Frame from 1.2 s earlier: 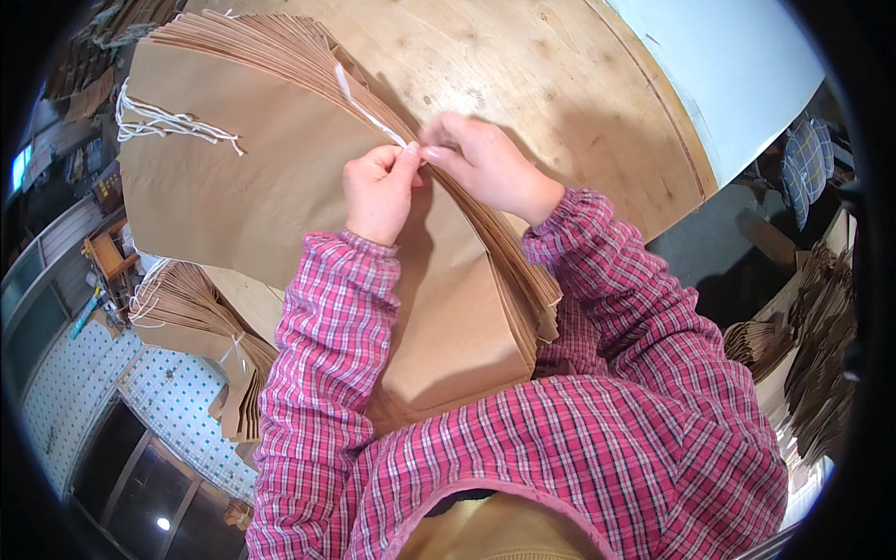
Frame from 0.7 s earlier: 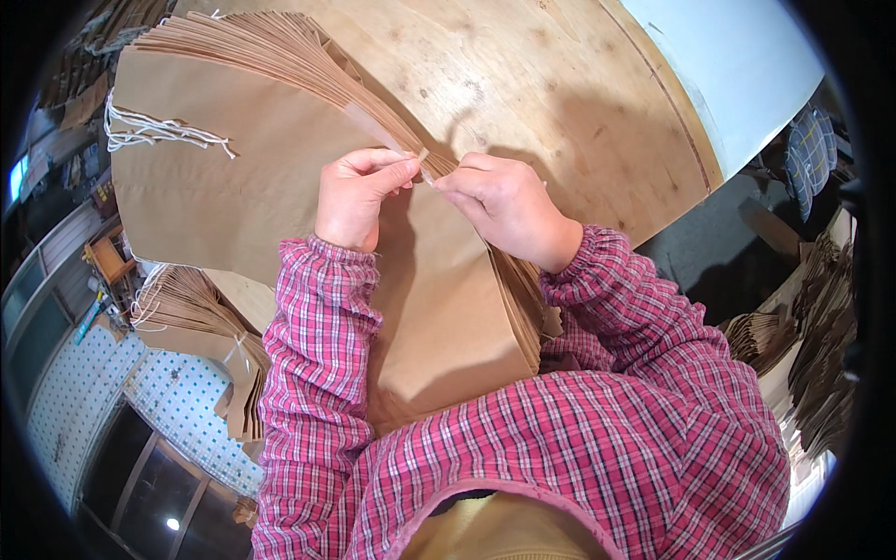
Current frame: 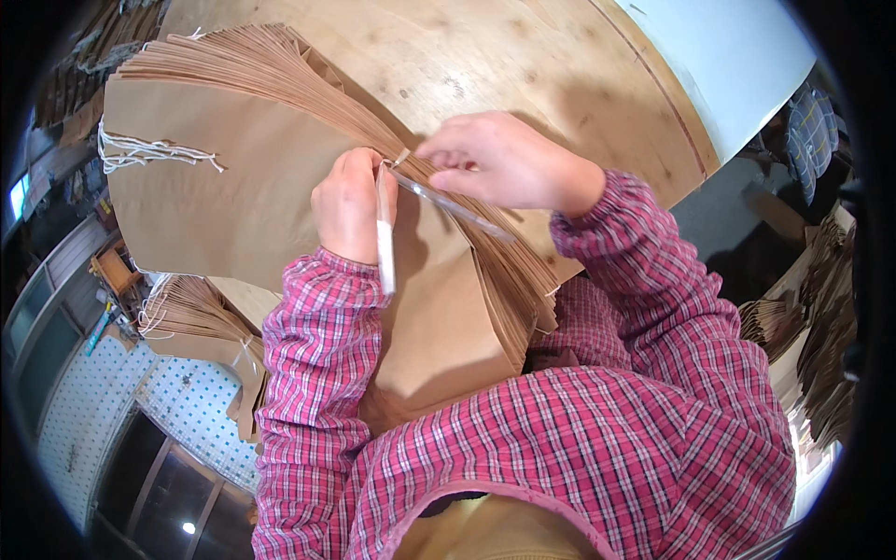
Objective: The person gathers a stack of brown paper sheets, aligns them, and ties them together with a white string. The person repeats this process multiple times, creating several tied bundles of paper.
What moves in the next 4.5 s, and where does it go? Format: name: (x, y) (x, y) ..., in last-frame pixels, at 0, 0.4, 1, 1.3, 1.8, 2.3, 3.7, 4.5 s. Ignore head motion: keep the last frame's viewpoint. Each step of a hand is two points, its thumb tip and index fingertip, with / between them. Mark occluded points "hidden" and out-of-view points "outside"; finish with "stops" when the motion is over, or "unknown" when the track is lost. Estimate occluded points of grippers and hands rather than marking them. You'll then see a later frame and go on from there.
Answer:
stack of brown paper bags: (336, 217) (328, 220) (331, 217) (333, 212) (347, 216) (253, 228) stops
white tying string: (388, 179) (389, 185) (390, 181) (391, 168) (400, 164) (382, 160) stops
left hand: (382, 168)/(377, 162) (381, 173)/(378, 167) (382, 164)/(381, 164) (384, 182)/(380, 184) (380, 240)/(376, 229) outside (475, 434)/(477, 435) (434, 434)/(437, 434)
right hand: (438, 179)/(426, 164) (390, 157)/(375, 160) (394, 157)/(385, 155) (400, 151)/(395, 146) (436, 127)/(429, 120) (552, 159)/(543, 150) (420, 456)/(415, 451) (303, 398)/(288, 385)

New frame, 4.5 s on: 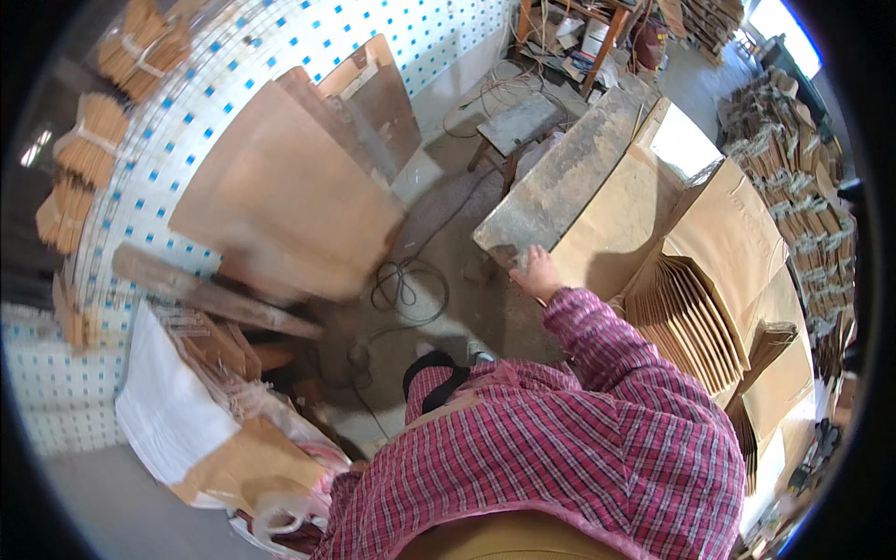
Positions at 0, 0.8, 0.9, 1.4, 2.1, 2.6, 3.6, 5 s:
stack of brown paper bags: (700, 280) (700, 280) (700, 280) (700, 280) (700, 280) (700, 280) (700, 280) (713, 299)
left hand: (375, 457)/(370, 459) (388, 116)/(384, 116) (389, 112)/(386, 112) (429, 54)/(426, 54) (510, 23)/(508, 23) (647, 50)/(648, 48) (752, 157)/(752, 159) (743, 302)/(734, 309)
right hand: (511, 273)/(534, 248) (545, 199)/(576, 212) (547, 195)/(578, 206) (569, 177)/(594, 198) (551, 187)/(582, 212) (627, 139)/(624, 147) (637, 175)/(633, 172) (666, 272)/(660, 273)

